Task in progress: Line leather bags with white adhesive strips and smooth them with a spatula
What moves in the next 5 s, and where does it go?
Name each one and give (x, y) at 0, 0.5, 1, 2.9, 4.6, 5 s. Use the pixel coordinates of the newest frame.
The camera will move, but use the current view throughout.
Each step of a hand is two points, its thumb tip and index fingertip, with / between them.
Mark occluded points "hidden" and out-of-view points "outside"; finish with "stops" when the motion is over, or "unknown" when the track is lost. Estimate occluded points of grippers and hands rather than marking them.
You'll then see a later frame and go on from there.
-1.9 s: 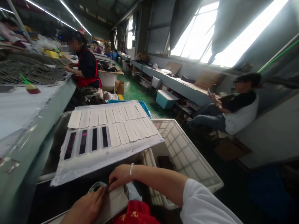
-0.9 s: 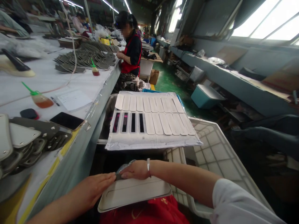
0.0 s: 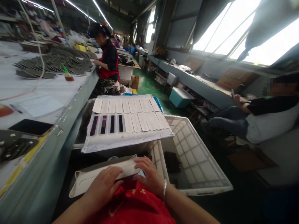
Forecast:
olive leather bag with white base lining: (107, 173) (107, 176) (105, 174) (103, 170) (96, 184) (117, 169)
yellow plastic spatula: outside outside outside outside (127, 165) (149, 159)
left hand: (119, 179)/(121, 173) (124, 175)/(125, 177) (123, 173)/(123, 177) (81, 182)/(82, 184) (109, 201)/(121, 184) (133, 152)/(137, 153)

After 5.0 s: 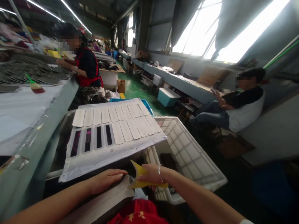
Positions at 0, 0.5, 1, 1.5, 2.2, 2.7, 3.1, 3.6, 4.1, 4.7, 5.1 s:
olive leather bag with white base lining: (102, 205) (112, 185) (110, 189) (108, 191) (106, 195) (101, 198) (90, 211) (102, 209) (98, 212) (91, 218) (90, 214)
yellow plastic spatula: (143, 176) (135, 170) (136, 173) (135, 178) (134, 182) (132, 184) (124, 182) (145, 174) (151, 213) (144, 198) (141, 196)
left hand: (122, 175)/(128, 173) (126, 162)/(135, 172) (121, 164)/(130, 176) (124, 165)/(130, 177) (123, 167)/(130, 178) (121, 172)/(127, 179) (114, 177)/(117, 178) (122, 179)/(123, 182) (129, 194)/(125, 174) (127, 197)/(130, 171) (121, 201)/(132, 172)
right hand: (138, 179)/(141, 178) (133, 164)/(135, 166) (123, 165)/(130, 168) (122, 167)/(128, 171) (122, 167)/(128, 173) (119, 173)/(123, 176) (108, 176)/(113, 174) (143, 159)/(144, 170) (152, 208)/(148, 211) (140, 197)/(142, 202) (136, 192)/(139, 201)

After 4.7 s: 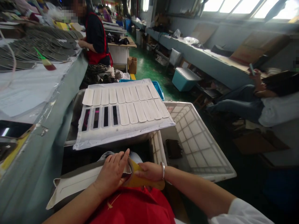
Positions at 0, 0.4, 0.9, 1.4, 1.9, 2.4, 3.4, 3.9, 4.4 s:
olive leather bag with white base lining: (89, 182) (88, 180) (85, 176) (85, 182) (84, 181) (75, 182) (88, 175) (95, 176) hidden
yellow plastic spatula: (139, 176) (136, 173) (130, 172) (141, 179) (137, 162) (108, 164) (55, 169) (57, 170) (67, 169)
left hand: (124, 172)/(128, 151) (118, 174)/(130, 152) (111, 175)/(126, 154) (118, 177)/(122, 154) (119, 179)/(120, 155) (99, 183)/(100, 160) (30, 189)/(68, 175) (48, 189)/(66, 185) unknown
right hand: (135, 175)/(136, 179) (131, 170)/(133, 178) (127, 167)/(127, 176) (137, 165)/(134, 173) (130, 156)/(130, 153) unknown

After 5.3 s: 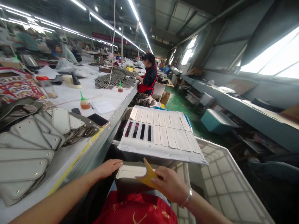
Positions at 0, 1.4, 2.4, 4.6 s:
yellow plastic spatula: (150, 177) (123, 196) (114, 195) (141, 193)
right hand: (154, 179)/(157, 183) (122, 187)/(124, 195) (119, 184)/(113, 191) (144, 182)/(141, 195)

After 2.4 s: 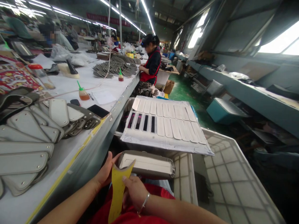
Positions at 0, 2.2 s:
yellow plastic spatula: (118, 188) (145, 187)
left hand: (112, 151)/(126, 151) (120, 151)/(125, 150)
right hand: (123, 177)/(116, 184) (149, 176)/(146, 189)

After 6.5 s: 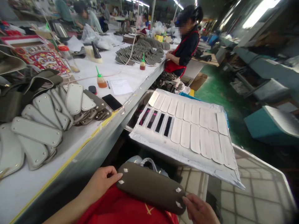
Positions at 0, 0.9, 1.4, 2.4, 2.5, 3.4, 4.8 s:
olive leather base panel with metal studs: (151, 188) (145, 186) (160, 196) (150, 186) (144, 184) (148, 186) (147, 185)
right hand: (182, 196)/(185, 208) (187, 202)/(188, 210) (189, 206)/(189, 214) (185, 202)/(190, 208) (185, 201)/(189, 207) (180, 194)/(179, 185) (179, 194)/(180, 184)

